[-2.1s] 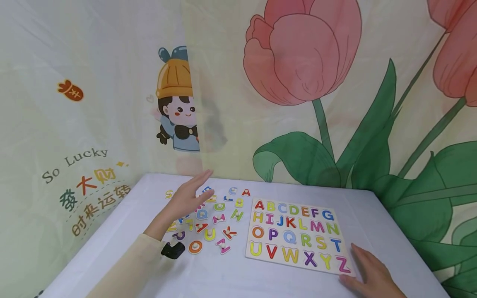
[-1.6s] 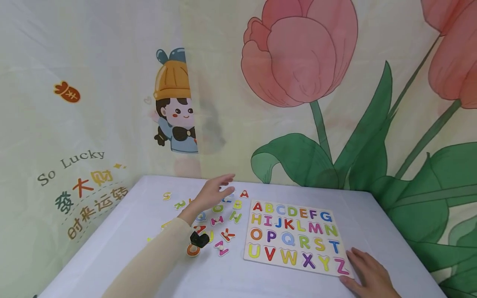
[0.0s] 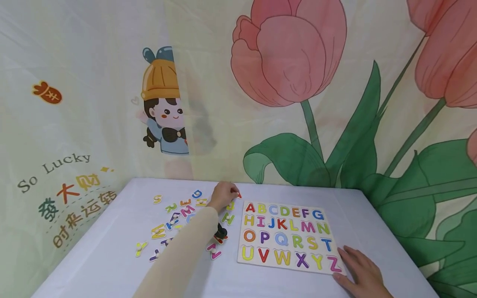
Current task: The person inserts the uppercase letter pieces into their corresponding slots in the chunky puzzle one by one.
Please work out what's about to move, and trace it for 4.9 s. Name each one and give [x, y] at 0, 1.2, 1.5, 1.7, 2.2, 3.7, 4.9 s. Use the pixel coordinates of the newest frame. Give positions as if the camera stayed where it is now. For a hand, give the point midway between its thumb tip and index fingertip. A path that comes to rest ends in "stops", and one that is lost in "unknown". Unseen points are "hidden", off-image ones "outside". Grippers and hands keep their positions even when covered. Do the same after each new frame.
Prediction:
red letter A piece: [238, 195] [252, 207] stops
green letter N piece: [229, 219] [229, 219] [229, 219] [229, 219] [229, 219] [229, 219] [270, 219]
left hand: [237, 194] [250, 206] [250, 206] [250, 206] [246, 201] [227, 218] [271, 219]

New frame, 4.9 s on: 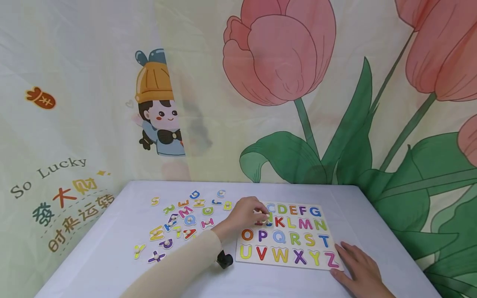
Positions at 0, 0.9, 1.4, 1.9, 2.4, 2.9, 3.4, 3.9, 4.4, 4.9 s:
green letter N piece: [267, 218] [315, 224] [321, 223] stops
yellow letter B piece: [227, 206] [227, 206] [227, 206] [227, 206] [227, 206] [227, 206] [227, 206] [229, 205] [233, 202] [248, 204]
left hand: [268, 218] [313, 224] [320, 222] [321, 223] [309, 216] [241, 203] [220, 203] [227, 205] [232, 202] [247, 203]

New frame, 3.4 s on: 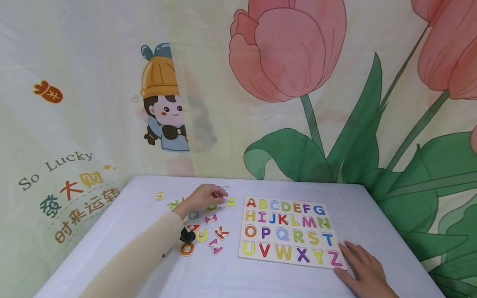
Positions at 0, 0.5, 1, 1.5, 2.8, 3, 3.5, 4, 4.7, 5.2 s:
yellow letter B piece: [231, 202] [232, 201] [236, 199] [251, 201] [262, 204] stops
light blue letter C piece: [225, 189] hidden hidden hidden hidden hidden hidden [224, 190] [247, 191] [273, 204]
left hand: [224, 200] [230, 202] [235, 198] [250, 200] [261, 204] [260, 202] [228, 186] [224, 190] [243, 191] [272, 202]

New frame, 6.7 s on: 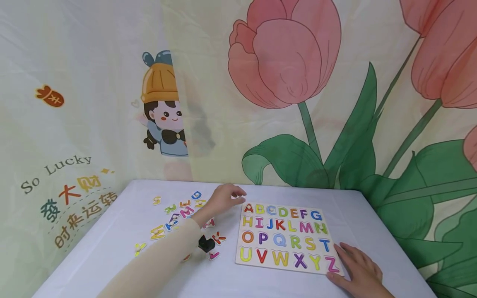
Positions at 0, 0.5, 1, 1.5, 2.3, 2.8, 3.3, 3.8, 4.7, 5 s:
green letter D piece: [209, 212] [209, 212] [209, 211] [211, 211] [260, 212] [281, 212] stops
left hand: [244, 199] [209, 209] [208, 211] [211, 210] [259, 212] [280, 212] stops

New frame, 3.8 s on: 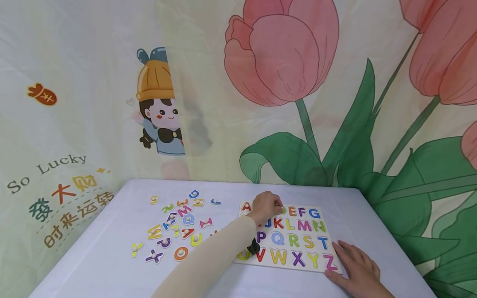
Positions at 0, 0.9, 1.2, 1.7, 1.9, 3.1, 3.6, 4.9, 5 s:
blue letter J piece: [215, 202] [215, 202] [215, 202] [215, 202] [215, 202] [216, 202] [219, 202] [248, 208] [254, 211]
left hand: [282, 210] [281, 209] [280, 210] [273, 204] [261, 198] [212, 201] [216, 204] [246, 209] [253, 213]

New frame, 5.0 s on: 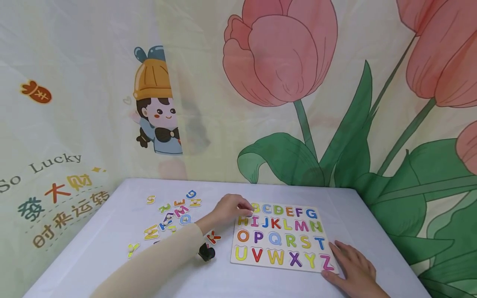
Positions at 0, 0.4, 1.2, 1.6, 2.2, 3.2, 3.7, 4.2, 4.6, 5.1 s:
blue letter J piece: [252, 211] [266, 219] [266, 221] [266, 222] [266, 222] [266, 222] [266, 222] hidden hidden hidden
red letter K piece: [214, 238] [214, 238] [214, 238] [214, 238] [214, 238] [216, 236] [244, 225] [270, 222] [275, 223] [276, 223]
left hand: [251, 213] [266, 220] [267, 223] [252, 219] [213, 235] [213, 237] [242, 227] [266, 223] [272, 224] [273, 223]

